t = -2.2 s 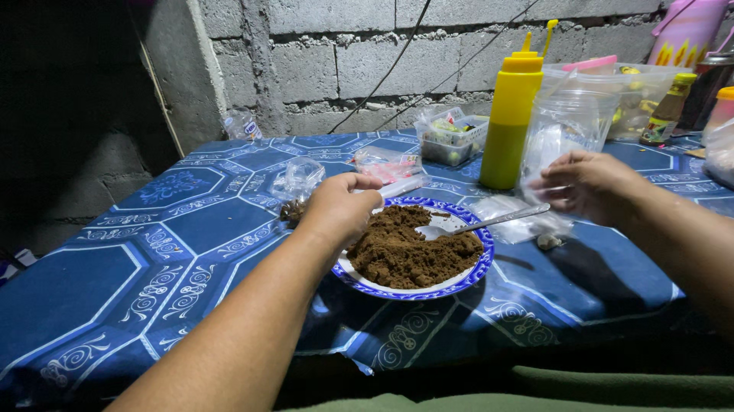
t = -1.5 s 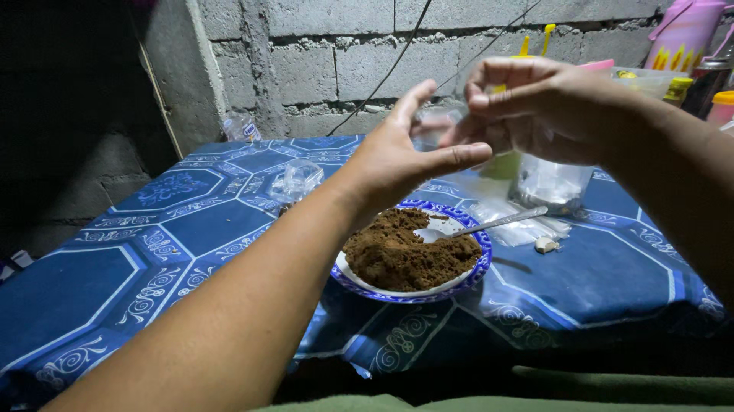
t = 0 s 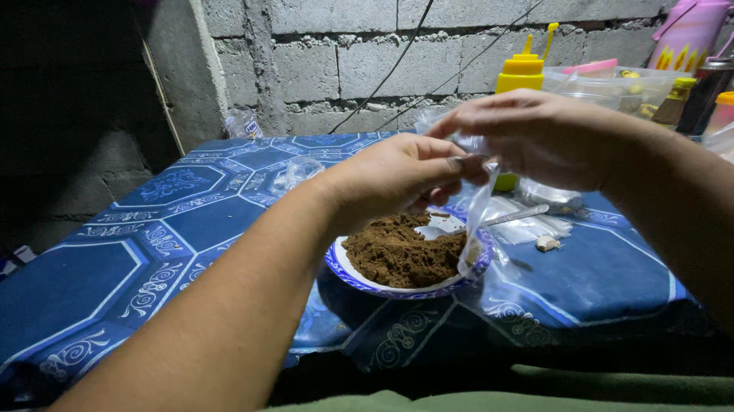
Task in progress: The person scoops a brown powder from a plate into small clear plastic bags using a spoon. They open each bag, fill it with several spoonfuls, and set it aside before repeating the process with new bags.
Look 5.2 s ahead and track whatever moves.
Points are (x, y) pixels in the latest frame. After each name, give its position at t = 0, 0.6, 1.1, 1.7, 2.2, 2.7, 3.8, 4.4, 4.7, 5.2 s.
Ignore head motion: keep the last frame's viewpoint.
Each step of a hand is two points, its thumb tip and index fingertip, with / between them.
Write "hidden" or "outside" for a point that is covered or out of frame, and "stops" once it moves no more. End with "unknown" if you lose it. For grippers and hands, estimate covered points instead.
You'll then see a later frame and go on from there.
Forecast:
small clear plastic bag: (477, 217) (430, 226) (414, 237) (411, 238) (412, 207) (406, 212) (408, 185) (424, 178) (426, 194) (437, 156)
left hand: (476, 163)/(476, 192) (406, 144)/(424, 182) (407, 135)/(428, 160) (400, 118)/(429, 142) (409, 116)/(412, 148) (431, 127)/(420, 165) (422, 120)/(419, 137) (458, 164)/(422, 171) (450, 154)/(420, 173) (443, 184)/(437, 190)
right hand: (467, 126)/(431, 147) (412, 133)/(414, 139) (419, 137)/(423, 154) (399, 137)/(402, 149) (432, 136)/(445, 174) (454, 126)/(445, 159) (453, 115)/(468, 145) (450, 135)/(459, 148) (458, 151)/(461, 162) (459, 162)/(467, 155)

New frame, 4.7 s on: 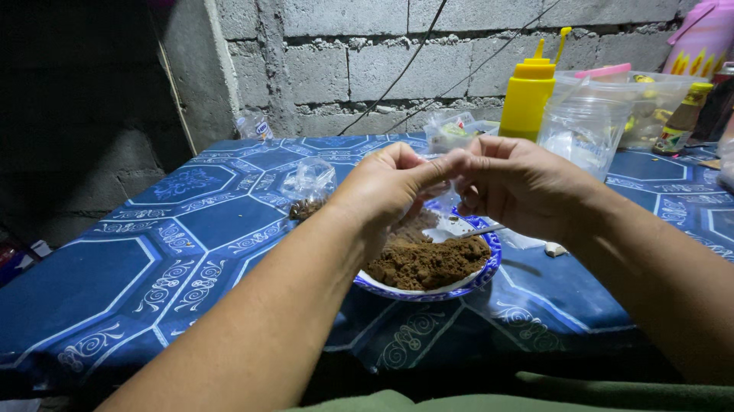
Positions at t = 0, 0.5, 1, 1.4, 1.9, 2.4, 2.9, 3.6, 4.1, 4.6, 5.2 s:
metal spoon: (475, 232) (475, 232) (475, 232) (475, 232) (475, 232) (475, 232) (475, 232) (499, 177) (521, 208) (508, 207) (492, 158)
small clear plastic bag: (436, 197) (447, 160) (454, 182) (407, 177) (436, 191) (438, 202) (377, 157) (386, 195) (384, 198) (391, 196) (414, 210)
left hand: (460, 158)/(430, 176) (453, 187)/(447, 193) (448, 165)/(445, 186) (388, 168)/(375, 168) (409, 190)/(432, 186) (419, 191)/(432, 184) (366, 159)/(366, 144) (373, 192)/(370, 179) (371, 196)/(369, 183) (374, 196)/(370, 184) (412, 197)/(403, 181)
right hand: (468, 155)/(471, 166) (469, 166)/(477, 159) (470, 174)/(485, 169) (445, 178)/(448, 165) (450, 175)/(457, 157) (448, 194)/(447, 176) (566, 171)/(577, 175) (524, 136)/(512, 160) (545, 154)/(537, 184) (570, 161)/(544, 181) (558, 101)/(535, 123)

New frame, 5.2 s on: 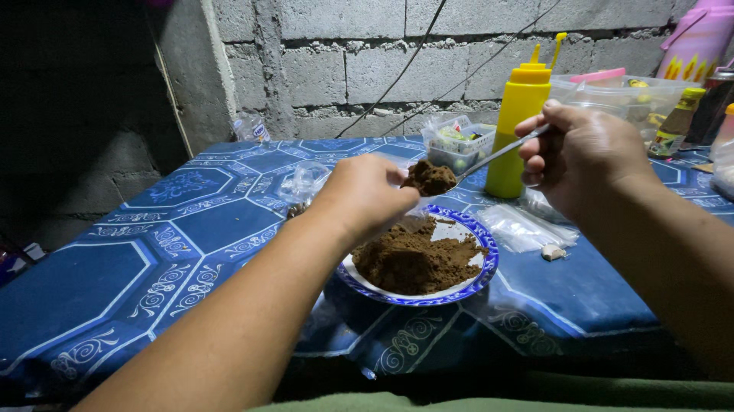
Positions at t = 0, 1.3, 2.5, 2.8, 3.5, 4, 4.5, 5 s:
metal spoon: (487, 160) (493, 209) (476, 143) (447, 138) (482, 235) (486, 241) stops
small clear plastic bag: (411, 212) (395, 200) (406, 207) (407, 203) (388, 177) (427, 166) (430, 184) (413, 182)
left hand: (409, 199)/(400, 183) (392, 156)/(386, 154) (423, 168)/(424, 178) (413, 153)/(408, 154) (387, 123)/(387, 129) (437, 109)/(434, 112) (423, 121)/(416, 121) (417, 124)/(407, 121)
right hand: (553, 104)/(531, 126) (523, 172)/(510, 191) (522, 82)/(514, 105) (460, 118)/(443, 129) (514, 217)/(524, 221) (434, 186)/(438, 171) (451, 184)/(445, 186) (447, 188)/(439, 186)

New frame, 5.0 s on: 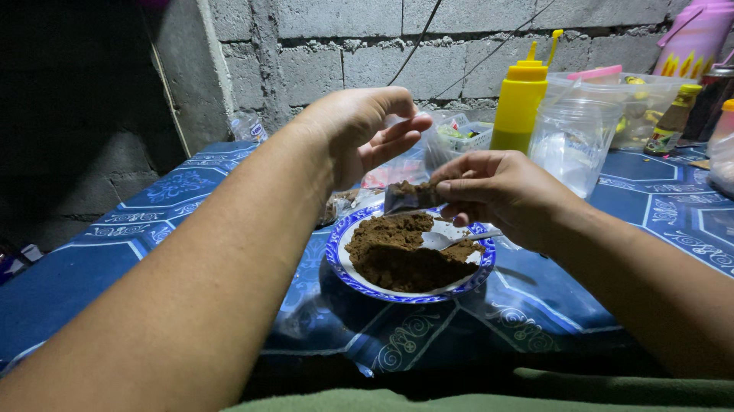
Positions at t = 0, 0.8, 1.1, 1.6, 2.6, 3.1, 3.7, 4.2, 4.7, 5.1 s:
small clear plastic bag: (411, 177) (308, 203) (313, 212) (306, 212) stops
small clear plastic bag: hidden hidden hidden (509, 218) (510, 218) (545, 169) (469, 153) (482, 123) (451, 149) (480, 190)
left hand: (414, 119)/(404, 116) (301, 169)/(301, 169) (308, 178)/(311, 173) (355, 170)/(360, 159) (371, 187)/(380, 176) (374, 184)/(383, 171) (471, 148)/(396, 89) (392, 154)/(395, 153) (369, 120)/(379, 155) (460, 119)/(464, 125)
right hand: (445, 183)/(436, 182) (469, 185)/(463, 195) (545, 168)/(539, 175) (531, 239)/(531, 230) (531, 221)/(529, 228) (593, 123)/(579, 129) (499, 84)/(493, 108) (578, 69)/(563, 66) (555, 137)/(553, 141) (493, 108)/(474, 105)

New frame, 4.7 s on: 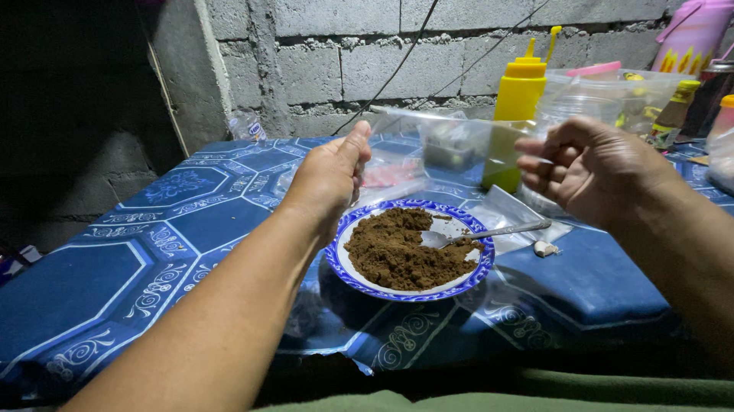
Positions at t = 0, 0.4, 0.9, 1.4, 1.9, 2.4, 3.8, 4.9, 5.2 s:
small clear plastic bag: (447, 149) (477, 190) (456, 200) (422, 256) (411, 287) (407, 299) (441, 240) (438, 206) (421, 205)
left hand: (365, 121)/(375, 156) (455, 119)/(459, 125) (409, 160)/(415, 176) (399, 159)/(425, 178) (388, 161)/(427, 171) (406, 170)/(441, 178) (431, 174)/(432, 188) (430, 151)/(433, 175) (401, 174)/(404, 182)
right hand: (550, 136)/(549, 140) (488, 108)/(469, 106) (439, 142)/(444, 151) (398, 158)/(402, 172) (375, 174)/(382, 191) (374, 190)/(383, 209) (446, 160)/(460, 202) (455, 183)/(469, 178) (452, 170)/(460, 171)

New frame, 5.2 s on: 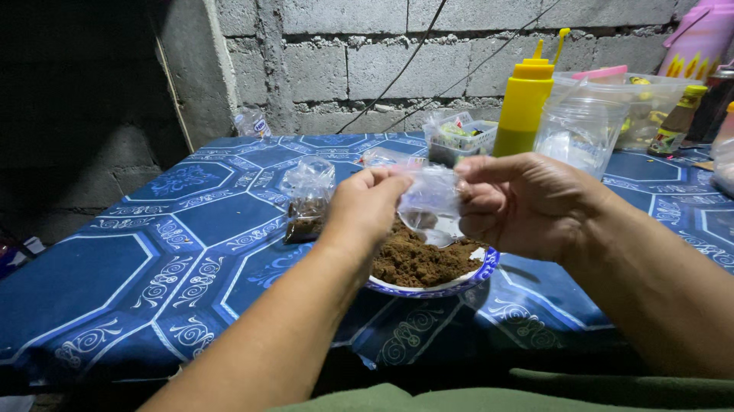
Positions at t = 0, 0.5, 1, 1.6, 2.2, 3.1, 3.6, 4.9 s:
metal spoon: (464, 236) (464, 236) (464, 236) (464, 236) (464, 236) (428, 189) (480, 176) (500, 152)
small clear plastic bag: (429, 204) (441, 195) (450, 198) (433, 193) (393, 193) (357, 175) (366, 182) (389, 183)
left hand: (411, 173)/(412, 180) (436, 197)/(433, 206) (439, 195)/(427, 163) (412, 191)/(420, 173) (378, 194)/(371, 180) (340, 181)/(339, 171) (347, 190)/(343, 177) (376, 179)/(368, 171)
right hand: (462, 169)/(470, 170) (461, 181)/(473, 171) (457, 189)/(470, 177) (447, 195)/(458, 158) (535, 188)/(540, 213) (448, 186)/(432, 184) (517, 155)/(504, 159) (573, 119)/(549, 129)

